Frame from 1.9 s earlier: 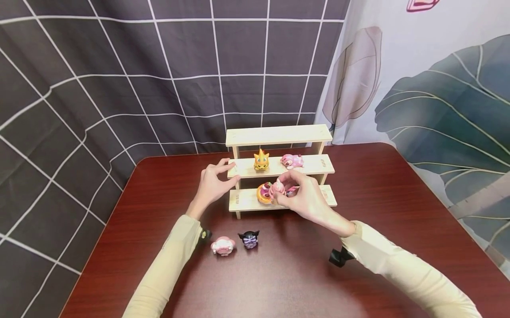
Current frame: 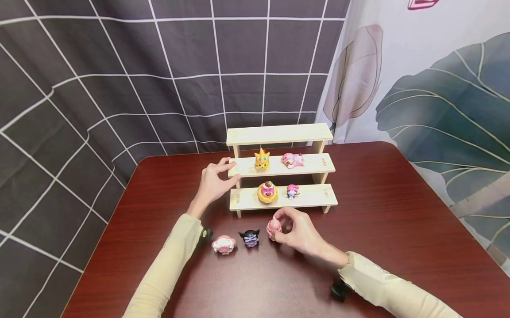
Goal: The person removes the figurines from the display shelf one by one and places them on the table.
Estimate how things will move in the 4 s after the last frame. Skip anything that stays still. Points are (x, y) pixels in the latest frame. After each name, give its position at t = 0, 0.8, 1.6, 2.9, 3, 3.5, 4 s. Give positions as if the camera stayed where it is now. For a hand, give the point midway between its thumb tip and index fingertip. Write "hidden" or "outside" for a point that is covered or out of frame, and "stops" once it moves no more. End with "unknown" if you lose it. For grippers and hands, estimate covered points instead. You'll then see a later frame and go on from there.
right hand: (277, 229) (277, 233) (276, 235) (300, 206) (304, 197) (308, 161) (300, 160)

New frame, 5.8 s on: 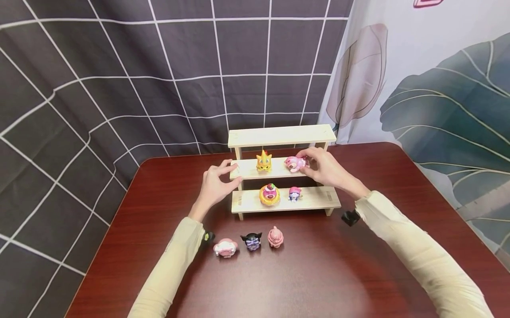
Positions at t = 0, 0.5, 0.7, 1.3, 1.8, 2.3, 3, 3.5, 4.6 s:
pink lying bear figurine: (296, 164) (297, 169) (298, 172) (299, 183) (301, 195) (302, 207) (301, 223) (301, 230) (300, 237)
right hand: (303, 164) (306, 169) (306, 173) (308, 183) (309, 194) (310, 207) (308, 223) (308, 230) (307, 237)

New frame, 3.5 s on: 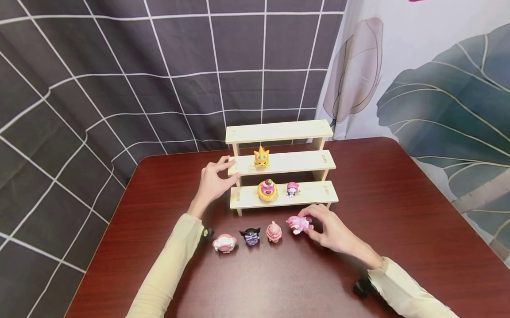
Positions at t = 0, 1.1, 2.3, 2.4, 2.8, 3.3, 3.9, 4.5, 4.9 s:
right hand: (306, 224) (305, 231) (308, 225) (307, 219) (296, 190) (278, 164) (267, 157) (264, 158) (263, 158)

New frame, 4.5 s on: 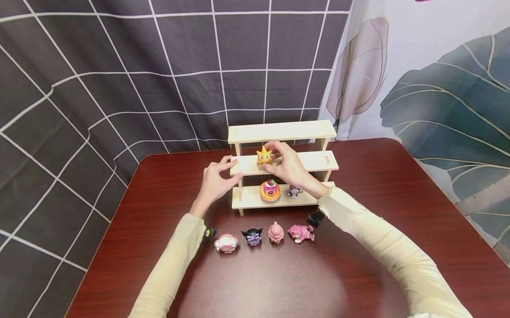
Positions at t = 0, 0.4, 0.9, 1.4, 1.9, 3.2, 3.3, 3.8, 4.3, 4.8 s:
orange spiky-headed figurine: (265, 158) (265, 158) (265, 158) (270, 160) (277, 166) (299, 182) (301, 184) (311, 192) (319, 205) (323, 215)
right hand: (266, 158) (266, 158) (267, 159) (272, 162) (279, 167) (302, 185) (304, 187) (316, 196) (324, 210) (328, 219)

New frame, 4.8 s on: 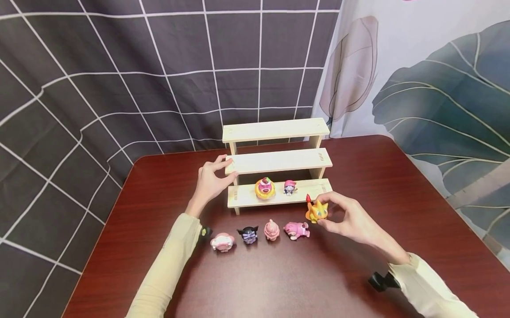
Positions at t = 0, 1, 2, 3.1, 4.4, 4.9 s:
orange spiky-headed figurine: (317, 211) (322, 222) (321, 226) stops
right hand: (322, 215) (325, 227) (324, 230) (324, 233) (312, 188) (303, 186)

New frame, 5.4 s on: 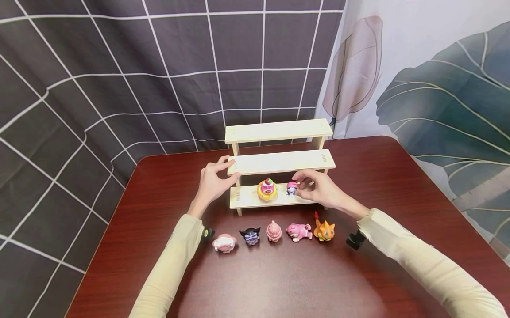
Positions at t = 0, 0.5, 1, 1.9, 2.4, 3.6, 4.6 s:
small pink-hatted figurine: (292, 188) (293, 188) (293, 188) (305, 192) (317, 200) (339, 217) (338, 225)
right hand: (299, 187) (296, 188) (295, 188) (307, 193) (318, 200) (339, 219) (339, 229)

